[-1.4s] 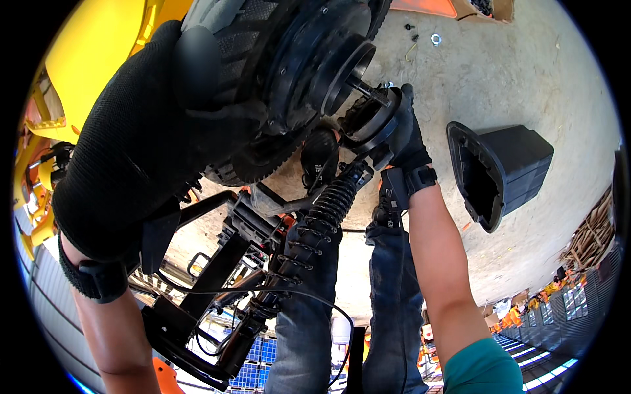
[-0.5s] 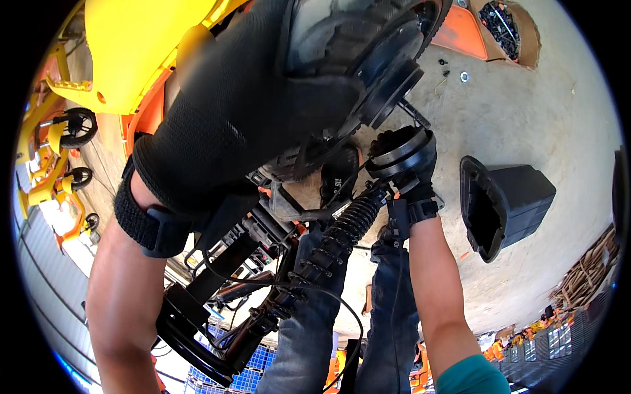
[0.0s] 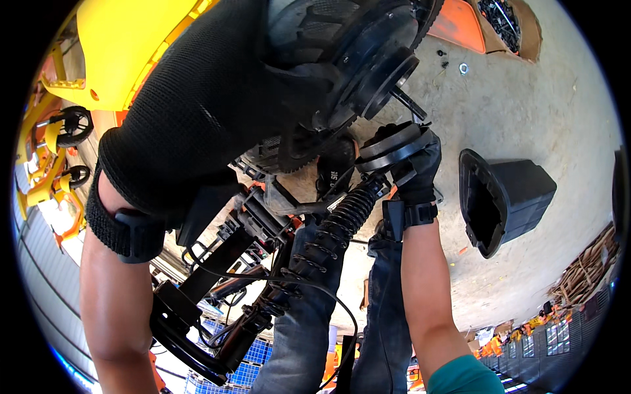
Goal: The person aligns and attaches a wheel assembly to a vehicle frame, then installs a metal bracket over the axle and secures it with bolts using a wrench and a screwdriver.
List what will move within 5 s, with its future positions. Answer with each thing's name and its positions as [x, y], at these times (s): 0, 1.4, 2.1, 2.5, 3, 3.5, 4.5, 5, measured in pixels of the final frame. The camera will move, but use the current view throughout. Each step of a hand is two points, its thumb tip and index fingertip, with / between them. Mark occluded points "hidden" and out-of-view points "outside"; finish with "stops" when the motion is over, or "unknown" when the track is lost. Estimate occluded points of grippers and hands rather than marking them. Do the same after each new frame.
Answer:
black hub-motor wheel with tire: [340, 59] [308, 66] [307, 53] [344, 4] [344, 18] [350, 23] [347, 28] [360, 56]
round black drum brake plate: [392, 148] hidden hidden [428, 163] [401, 165] [401, 165] [392, 150] [399, 146]
left hand: [389, 124]/outside [369, 91]/[353, 43] [345, 97]/[328, 48] [302, 97]/[287, 51] [298, 96]/[281, 49] [318, 89]/[299, 35] [312, 88]/[291, 23] [317, 87]/[293, 18]

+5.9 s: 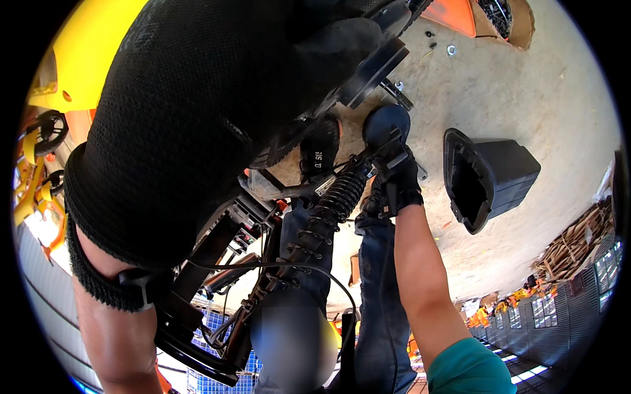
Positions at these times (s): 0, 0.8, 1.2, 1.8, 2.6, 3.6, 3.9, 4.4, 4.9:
black hub-motor wheel with tire: [370, 49] [360, 41] [361, 60] [328, 37] [346, 42] [359, 46] [360, 47] [338, 45] [338, 41]
round black drum brake plate: [385, 126] [377, 122] [377, 122] [377, 122] [377, 122] [377, 122] [377, 122] [377, 122] [371, 120]
black scooter frame with shock absorbers: [232, 266] [232, 266] [238, 265] [226, 247] [214, 243] [210, 240] stops
left hand: [321, 72]/outside [343, 51]/outside [367, 33]/outside [224, 0]/outside [267, 11]/outside [290, 19]/outside [289, 20]/outside [265, 11]/outside [264, 11]/outside
right hand: [377, 155]/[387, 145] [370, 191]/[349, 181] [334, 194]/[318, 198] [322, 185]/[307, 186] [317, 188]/[307, 188] [319, 193]/[305, 190] [356, 180]/[332, 195] [353, 154]/[350, 148] [351, 156]/[363, 139]

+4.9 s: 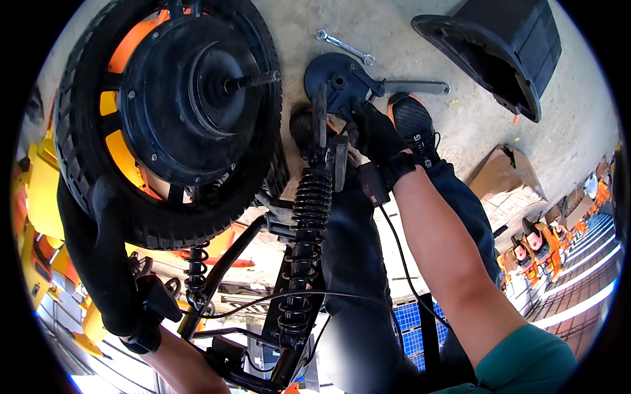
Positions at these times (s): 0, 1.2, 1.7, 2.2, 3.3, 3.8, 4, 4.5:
black hub-motor wheel with tire: [182, 103] [176, 109] [173, 113] [161, 122] [163, 97] [235, 99] stops
round black drum brake plate: [337, 84] [305, 78] [311, 78] [323, 75] hidden [206, 217] stops
black scooter frame with shock absorbers: [261, 286] [261, 286] [261, 286] [261, 286] [261, 286] [261, 286] [261, 286] [236, 295]
left hand: [108, 191]/[81, 168] [104, 196]/[78, 167] [111, 193]/[80, 162] [126, 198]/[79, 157] [163, 194]/[105, 156] [268, 365]/[199, 343] [253, 354]/[190, 332] [138, 272]/[115, 259]
right hand: [354, 127]/[351, 104] [326, 86]/[307, 86] [331, 80]/[308, 86] [337, 86]/[319, 82] outside outside outside outside

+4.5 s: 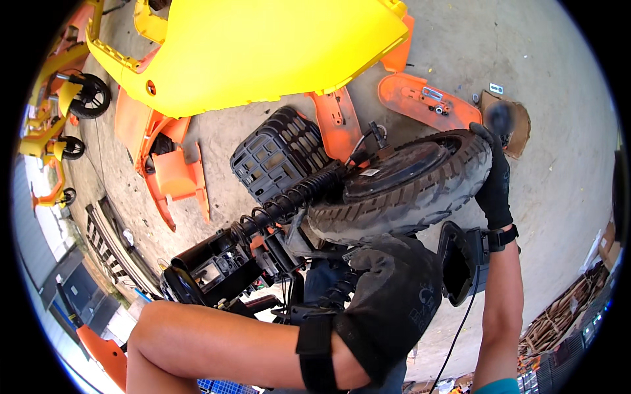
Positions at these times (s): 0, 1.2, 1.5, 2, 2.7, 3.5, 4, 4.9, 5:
black hub-motor wheel with tire: [402, 187] [396, 185] [396, 183] [402, 179] [394, 171] [399, 163] [394, 151] [387, 145] [387, 145]
black scooter frame with shock absorbers: [251, 271] [258, 311] [258, 311] [286, 305] [301, 326] [250, 335] [258, 345] [267, 327] [267, 323]
left hand: [401, 235]/[395, 209] [69, 137]/[73, 57] [137, 333]/[123, 287] [232, 332]/[243, 323] [237, 336]/[242, 321] [246, 336]/[238, 307] [246, 337]/[247, 317] [244, 312]/[226, 282] [238, 307]/[227, 279]
right hand: [473, 156]/[476, 127] [465, 157]/[477, 126] [465, 155]/[476, 126] [459, 152]/[473, 126] [456, 144]/[472, 120] [462, 141]/[472, 112] [458, 142]/[472, 112] [449, 115]/[463, 92] [448, 115]/[461, 91]

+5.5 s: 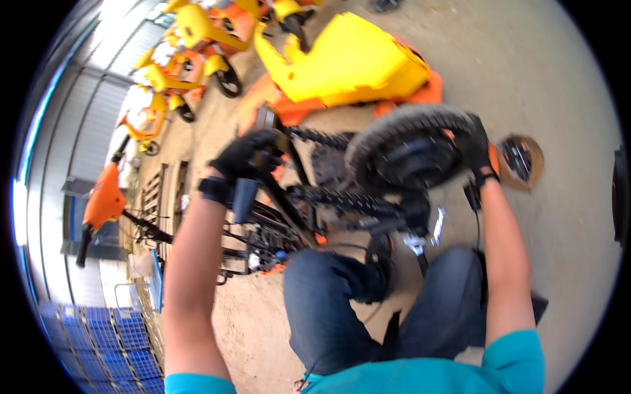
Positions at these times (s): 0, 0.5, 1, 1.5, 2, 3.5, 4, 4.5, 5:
black scooter frame with shock absorbers: [276, 202] [285, 188] [283, 189] [280, 188] [284, 187] [282, 193] [284, 192] [291, 191] [293, 195]
left hand: [270, 152]/[279, 142] [254, 132]/[263, 133] [249, 129]/[259, 130] [246, 129]/[257, 129] [254, 127]/[262, 131] [251, 129]/[258, 124] [245, 130]/[257, 124] [244, 150]/[252, 126] [243, 152]/[246, 130]
right hand: [450, 128]/[452, 120] [452, 129]/[463, 112] [450, 129]/[463, 112] [447, 127]/[462, 110] [450, 129]/[461, 108] [453, 130]/[464, 111] [453, 135]/[466, 114] [458, 145]/[473, 124] [456, 133]/[468, 120]

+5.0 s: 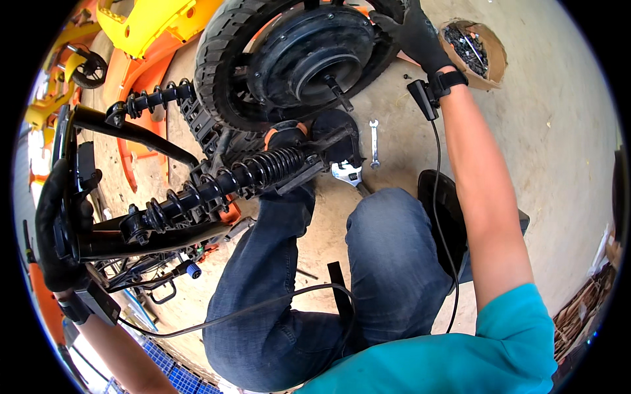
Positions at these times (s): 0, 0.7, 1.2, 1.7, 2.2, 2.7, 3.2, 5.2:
round black drum brake plate: [335, 134] [335, 134] [335, 134] [335, 134] [344, 137] [346, 129] [346, 121] [338, 115]
left hand: [68, 198]/[62, 161] [71, 193]/[68, 162] [66, 194]/[65, 164] [70, 194]/[65, 161] [68, 192]/[66, 161] [69, 190]/[66, 157] [68, 186]/[68, 153] [84, 183]/[76, 146]
right hand: [376, 16]/outside [370, 13]/outside [372, 91]/[382, 82] [342, 126]/[349, 99] [351, 130]/[349, 119] [356, 130]/[346, 106] [355, 124]/[349, 98] [348, 116]/[348, 85]

